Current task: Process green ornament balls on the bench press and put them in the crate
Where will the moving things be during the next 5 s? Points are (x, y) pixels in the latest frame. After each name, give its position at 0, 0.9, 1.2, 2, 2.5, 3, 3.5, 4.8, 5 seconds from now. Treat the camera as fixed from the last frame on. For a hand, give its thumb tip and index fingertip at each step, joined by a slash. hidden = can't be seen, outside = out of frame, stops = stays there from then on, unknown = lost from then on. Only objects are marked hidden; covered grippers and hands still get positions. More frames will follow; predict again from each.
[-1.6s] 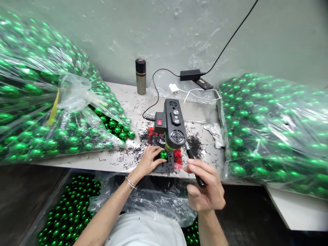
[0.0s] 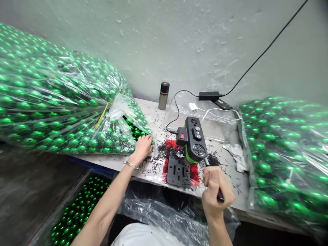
black press lever handle: (217, 188) (219, 188) (219, 190) (217, 192) (201, 192) (222, 187) (215, 190) (215, 193) (214, 194)
green ornament ball: hidden (172, 161) (174, 162) (180, 167) (181, 167) (180, 171) hidden hidden hidden
left hand: (152, 144)/(154, 142) (171, 159)/(169, 156) (176, 164)/(174, 157) (181, 170)/(181, 163) (182, 171)/(180, 164) (182, 178)/(180, 168) (149, 146)/(149, 142) (179, 169)/(179, 162) (179, 170)/(180, 163)
right hand: (211, 174)/(206, 188) (211, 173)/(206, 186) (211, 173)/(205, 185) (209, 176)/(204, 187) (200, 186)/(192, 188) (213, 171)/(208, 185) (210, 174)/(204, 187) (207, 177)/(202, 187) (207, 177)/(202, 188)

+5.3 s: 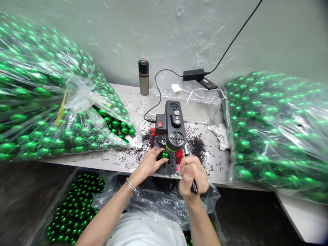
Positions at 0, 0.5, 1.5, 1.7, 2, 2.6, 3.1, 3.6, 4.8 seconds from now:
black press lever handle: (193, 182) (184, 180) (194, 178) (194, 179) (193, 179) stops
green ornament ball: (165, 155) (165, 154) (146, 192) (146, 192) hidden hidden hidden hidden hidden
green ornament ball: hidden hidden (129, 132) (131, 131) (133, 131) (149, 152) (155, 152) (163, 156) (164, 156)
left hand: (167, 157)/(166, 152) (167, 159)/(166, 153) (149, 163)/(147, 149) (131, 136)/(134, 132) (137, 133)/(137, 129) (150, 150)/(152, 143) (158, 152)/(156, 148) (165, 158)/(165, 150) (167, 160)/(166, 152)
right hand: (185, 167)/(181, 177) (182, 174)/(176, 178) (188, 163)/(185, 177) (188, 163)/(184, 178) (187, 164)/(183, 178) (187, 165)/(182, 178) (187, 164)/(182, 177) (187, 164)/(181, 176) (187, 168)/(181, 177)

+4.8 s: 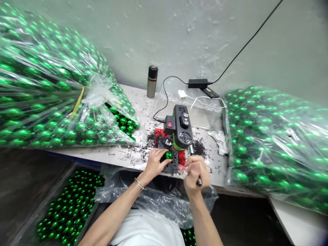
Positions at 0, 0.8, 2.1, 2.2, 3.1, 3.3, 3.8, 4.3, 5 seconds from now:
black press lever handle: (197, 176) (197, 174) (196, 178) (194, 179) (191, 179) (205, 169) (198, 173) (197, 175) (199, 178)
green ornament ball: hidden hidden (172, 154) (171, 154) (170, 155) (166, 161) (155, 182) hidden hidden
green ornament ball: hidden hidden (141, 139) (141, 139) (141, 139) (141, 139) (142, 139) (152, 147) (169, 154)
left hand: (171, 160)/(170, 152) (142, 126)/(140, 123) (171, 158)/(170, 152) (171, 159)/(170, 152) (171, 159)/(170, 151) (168, 167)/(168, 156) (144, 139)/(144, 137) (153, 146)/(153, 143) (170, 157)/(169, 151)
right hand: (194, 165)/(187, 173) (193, 163)/(189, 174) (191, 165)/(186, 173) (190, 166)/(185, 174) (190, 167)/(183, 174) (199, 156)/(193, 169) (195, 160)/(189, 172) stops

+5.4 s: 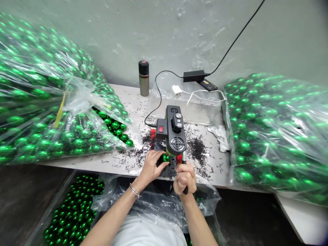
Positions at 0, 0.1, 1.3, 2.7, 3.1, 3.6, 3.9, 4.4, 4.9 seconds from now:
black press lever handle: (185, 184) (185, 183) (196, 178) (203, 166) (203, 166) (202, 171) (202, 174) (200, 178) (201, 181)
green ornament ball: (130, 143) (130, 143) (130, 143) (132, 138) (136, 138) (135, 149) (147, 153) (161, 154) (165, 158)
left hand: (168, 161)/(166, 154) (168, 161)/(166, 154) (129, 135)/(127, 137) (131, 141)/(131, 137) (136, 141)/(136, 134) (138, 153)/(135, 144) (147, 152)/(148, 149) (164, 157)/(161, 150) (169, 161)/(167, 154)
right hand: (183, 177)/(176, 180) (182, 178)/(175, 179) (190, 167)/(184, 179) unknown

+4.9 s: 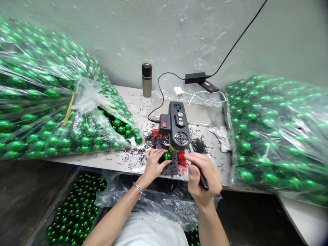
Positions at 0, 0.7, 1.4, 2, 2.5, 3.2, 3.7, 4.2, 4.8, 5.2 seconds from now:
black press lever handle: (201, 178) (187, 181) (204, 175) (198, 179) (196, 178) (194, 179) (194, 182) (186, 181) (202, 175) (199, 176)
green ornament ball: (138, 139) (138, 139) (138, 139) (140, 137) (147, 147) (166, 158) (168, 155) (169, 156) (164, 178) hidden
left hand: (170, 160)/(168, 152) (170, 161)/(169, 153) (169, 166)/(167, 156) (143, 139)/(142, 135) (148, 146)/(149, 141) (169, 160)/(169, 154) (170, 158)/(168, 152) (171, 159)/(169, 153) (170, 186)/(166, 163) (139, 133)/(139, 131)
right hand: (188, 165)/(184, 158) (183, 173)/(178, 175) (193, 161)/(188, 174) (191, 163)/(185, 175) (189, 163)/(184, 175) (188, 164)/(183, 174) (187, 167)/(182, 174) (184, 172)/(177, 175) (193, 160)/(188, 173) (190, 162)/(186, 175)

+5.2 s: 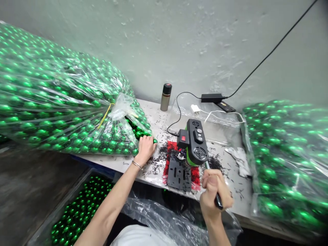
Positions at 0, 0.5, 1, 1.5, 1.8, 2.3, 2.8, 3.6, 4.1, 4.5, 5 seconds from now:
black press lever handle: (216, 195) (215, 196) (214, 197) (214, 199) (203, 198) (199, 195) (215, 198) (213, 199) (211, 198) (211, 199) (202, 197)
green ornament ball: (154, 141) (159, 153) (179, 168) (181, 170) (182, 170) (182, 170) (177, 200) hidden hidden hidden hidden
green ornament ball: hidden (154, 147) (154, 147) (154, 147) (154, 147) (154, 147) (154, 147) (161, 155) (178, 169) (181, 169) (181, 171)
left hand: (155, 143)/(155, 141) (160, 152)/(161, 149) (180, 172)/(180, 164) (183, 174)/(181, 165) (184, 175)/(182, 166) (184, 175)/(182, 166) (179, 203)/(177, 179) (161, 154)/(163, 151) (179, 172)/(180, 165) (182, 173)/(181, 166) (183, 175)/(181, 167)
right hand: (209, 177)/(204, 190) (209, 178)/(203, 190) (207, 179)/(201, 190) (206, 181)/(200, 190) (202, 188)/(194, 191) (199, 188)/(191, 191) (210, 179)/(202, 190) (207, 180)/(200, 190) (205, 181)/(199, 191) (205, 182)/(199, 191) (201, 189)/(193, 190)

